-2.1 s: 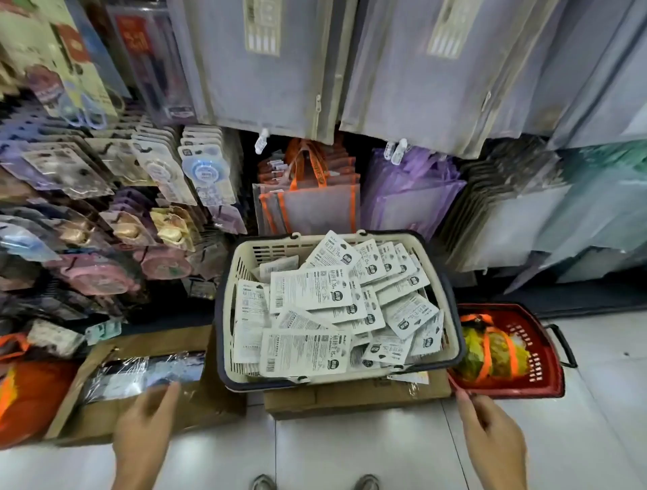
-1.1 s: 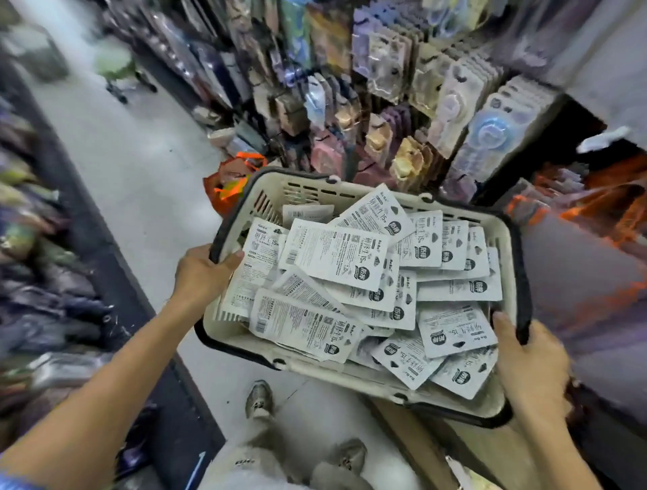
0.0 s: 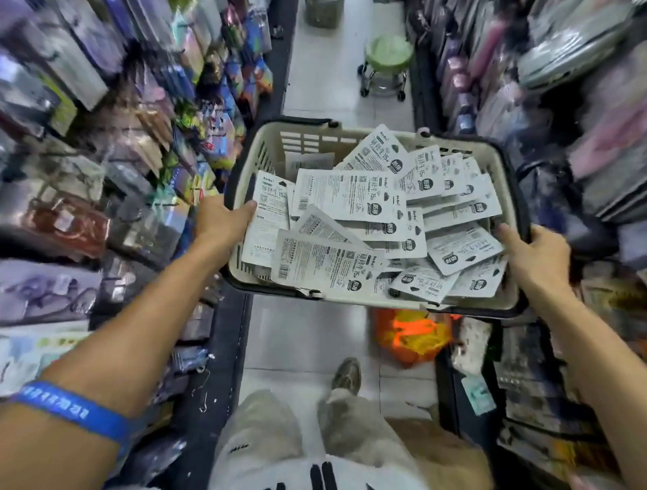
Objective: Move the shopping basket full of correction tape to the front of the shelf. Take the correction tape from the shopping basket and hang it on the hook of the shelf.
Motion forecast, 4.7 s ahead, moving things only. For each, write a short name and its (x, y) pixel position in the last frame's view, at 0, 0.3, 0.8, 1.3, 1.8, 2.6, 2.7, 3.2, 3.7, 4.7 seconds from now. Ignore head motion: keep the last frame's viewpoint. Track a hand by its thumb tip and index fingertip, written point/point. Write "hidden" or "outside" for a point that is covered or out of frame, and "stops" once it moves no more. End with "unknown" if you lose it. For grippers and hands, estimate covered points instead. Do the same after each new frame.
beige shopping basket with black rim: (374, 217) (372, 52) outside outside outside outside (322, 2) (313, 44) stops
bunch of white correction tape packs: hidden hidden hidden hidden hidden hidden hidden hidden (311, 41) (301, 26)
left hand: (255, 186)/(252, 185) (277, 44)/(273, 49) outside outside outside outside/(321, 6) (318, 23)/(322, 30) (305, 65)/(312, 78) (314, 52)/(308, 60) (292, 28)/(293, 32)
right hand: (502, 207)/(508, 229) (470, 46)/(474, 69) outside outside outside outside outside (311, 19)/(316, 26) (319, 24)/(315, 19) (300, 27)/(296, 28)

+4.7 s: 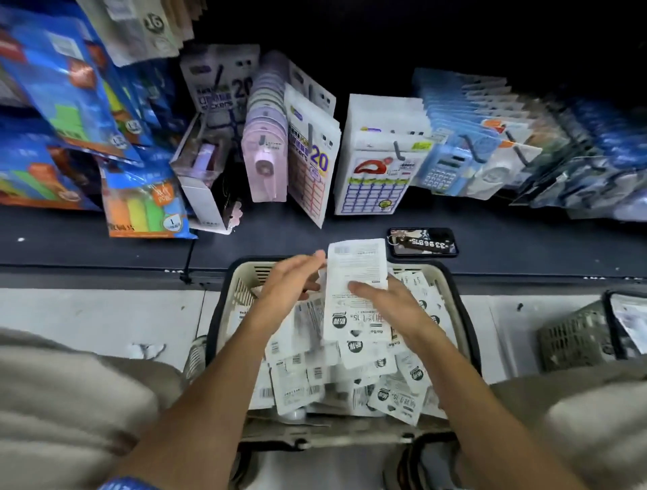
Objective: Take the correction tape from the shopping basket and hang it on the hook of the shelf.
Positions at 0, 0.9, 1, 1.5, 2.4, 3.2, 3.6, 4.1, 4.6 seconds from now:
bunch of white correction tape packs: (356, 290) (338, 303) (333, 281) (327, 320) (267, 299) (299, 330) (289, 301) (266, 279) (167, 282)
white correction tape pack: hidden hidden hidden hidden (317, 301) (308, 332) (289, 301) (266, 279) (171, 280)
white correction tape pack: hidden hidden hidden hidden hidden hidden (323, 357) (321, 332) (256, 357)
left hand: (323, 256)/(327, 264) (338, 287)/(329, 264) (342, 288)/(323, 260) (312, 340)/(315, 306) (285, 295)/(261, 279) (316, 322)/(308, 296) (308, 295)/(300, 280) (283, 276)/(261, 252) (196, 275)/(179, 229)
right hand: (346, 285)/(351, 273) (340, 280)/(337, 264) (336, 272)/(331, 274) (329, 352)/(324, 307) (339, 318)/(317, 301) (351, 257)/(349, 265) (316, 307)/(299, 299) (350, 336)/(333, 313) (306, 232)/(316, 214)

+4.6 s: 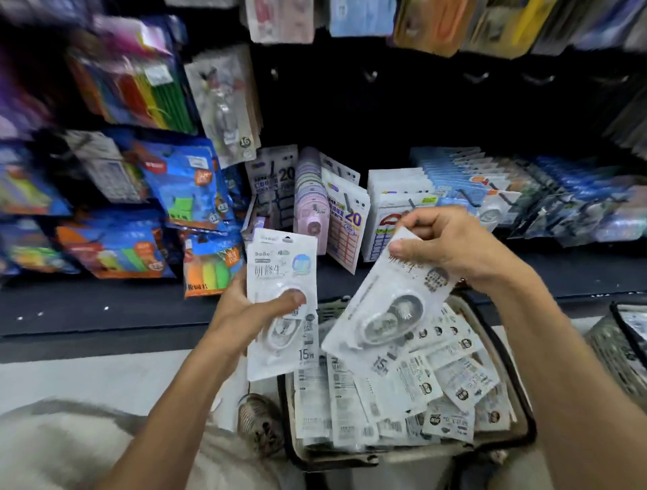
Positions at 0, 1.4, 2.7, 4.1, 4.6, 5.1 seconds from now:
bunch of white correction tape packs: (282, 305) (190, 166) (190, 146) (215, 163) (217, 158) (289, 144)
white correction tape pack: (282, 305) (171, 138) (284, 139) hidden hidden hidden
white correction tape pack: (389, 308) (274, 127) (253, 41) hidden hidden hidden
white correction tape pack: hidden hidden (186, 141) (274, 126) (270, 89) (270, 89)
left hand: (301, 299)/(283, 270) (188, 127)/(169, 110) (190, 126)/(175, 100) (187, 121)/(184, 107) (182, 122)/(180, 101) (233, 134)/(209, 77)
right hand: (391, 251)/(393, 242) (278, 141)/(281, 124) (309, 156)/(310, 163) (299, 156)/(295, 160) (277, 164)/(296, 142) (314, 145)/(301, 154)

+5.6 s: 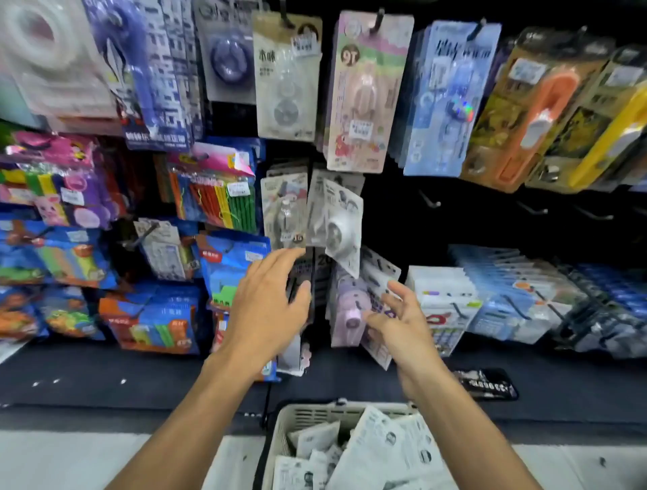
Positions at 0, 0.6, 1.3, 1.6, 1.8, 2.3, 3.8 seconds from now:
bunch of white correction tape packs: (372, 450) (373, 443) (365, 447) outside (371, 456) (381, 453) (371, 437)
left hand: (304, 278)/(300, 244) (351, 486)/(339, 448) (345, 445)/(354, 428) outside/(385, 486) (372, 469)/(360, 438) (386, 450)/(372, 435) (382, 454)/(363, 424)
right hand: (365, 313)/(375, 284) outside/(401, 470) (406, 489)/(400, 484) (394, 441)/(393, 438) (381, 437)/(394, 440) (379, 455)/(377, 440) (388, 436)/(381, 442)

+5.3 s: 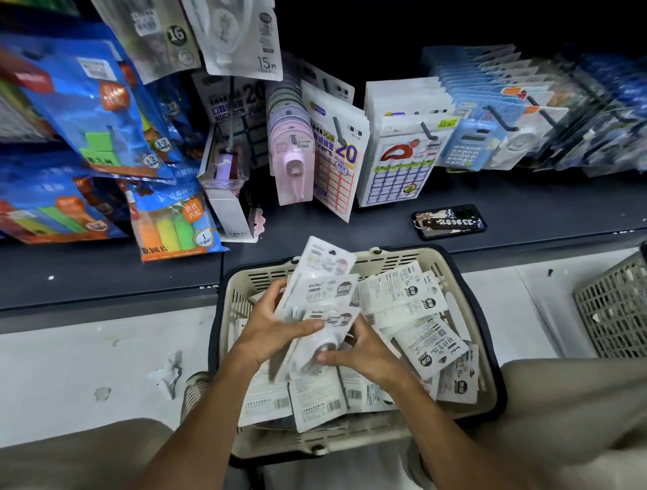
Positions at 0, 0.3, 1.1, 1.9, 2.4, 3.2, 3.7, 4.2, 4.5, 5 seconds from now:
bunch of white correction tape packs: (315, 303) (322, 314) (266, 141) outside outside outside (45, 32) (11, 20) (32, 11) (208, 6)
white correction tape pack: (321, 341) (316, 348) (325, 117) outside outside hidden hidden hidden hidden hidden
left hand: (322, 328)/(306, 290) (333, 327)/(305, 284) (292, 148)/(259, 96) outside outside outside outside outside outside outside
right hand: (317, 361)/(329, 308) (313, 364)/(327, 309) (352, 86)/(330, 131) outside (150, 10)/outside (248, 41)/(265, 31) outside outside (251, 22)/outside (244, 40)/(212, 1)

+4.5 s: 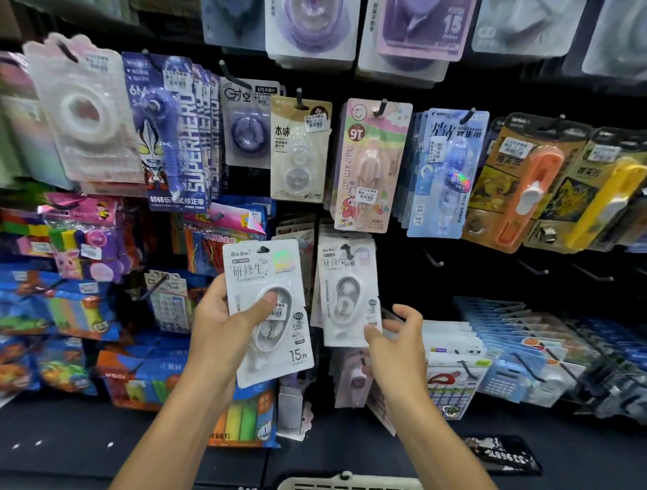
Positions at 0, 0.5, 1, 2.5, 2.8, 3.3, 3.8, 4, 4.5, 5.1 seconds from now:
bunch of white correction tape packs: (269, 311) (348, 314) (355, 303) (347, 302) stops
white correction tape pack: (349, 291) (342, 243) (342, 243) hidden hidden hidden hidden hidden hidden hidden
left hand: (273, 297)/(262, 274) (305, 289)/(285, 246) (315, 298)/(296, 242) outside outside outside outside outside outside outside
right hand: (368, 321)/(384, 303) (364, 332)/(358, 321) (374, 323)/(378, 298) outside outside outside outside outside outside outside

